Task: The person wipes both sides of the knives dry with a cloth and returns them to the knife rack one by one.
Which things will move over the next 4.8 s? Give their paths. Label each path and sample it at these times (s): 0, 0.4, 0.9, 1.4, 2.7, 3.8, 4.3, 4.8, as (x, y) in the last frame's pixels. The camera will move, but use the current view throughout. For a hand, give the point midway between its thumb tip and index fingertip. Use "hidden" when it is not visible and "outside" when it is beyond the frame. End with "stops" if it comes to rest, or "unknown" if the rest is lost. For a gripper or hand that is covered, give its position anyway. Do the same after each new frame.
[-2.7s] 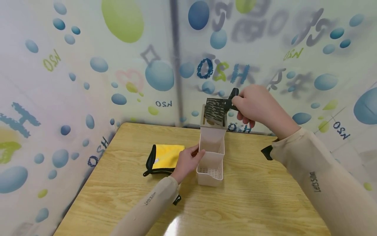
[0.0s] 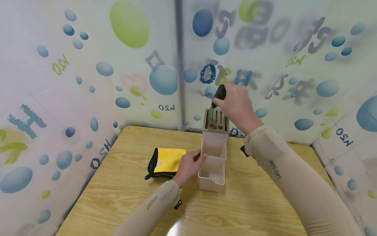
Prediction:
black-handled cleaver: (215, 102) (213, 103) (212, 103) (210, 104) (208, 106) stops
right hand: (215, 98) (212, 98) (209, 97) (206, 97) (204, 102) (203, 105) (204, 108) (211, 118)

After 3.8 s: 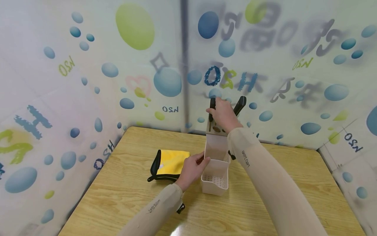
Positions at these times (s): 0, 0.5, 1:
right hand: (207, 107) (208, 110) (216, 120)

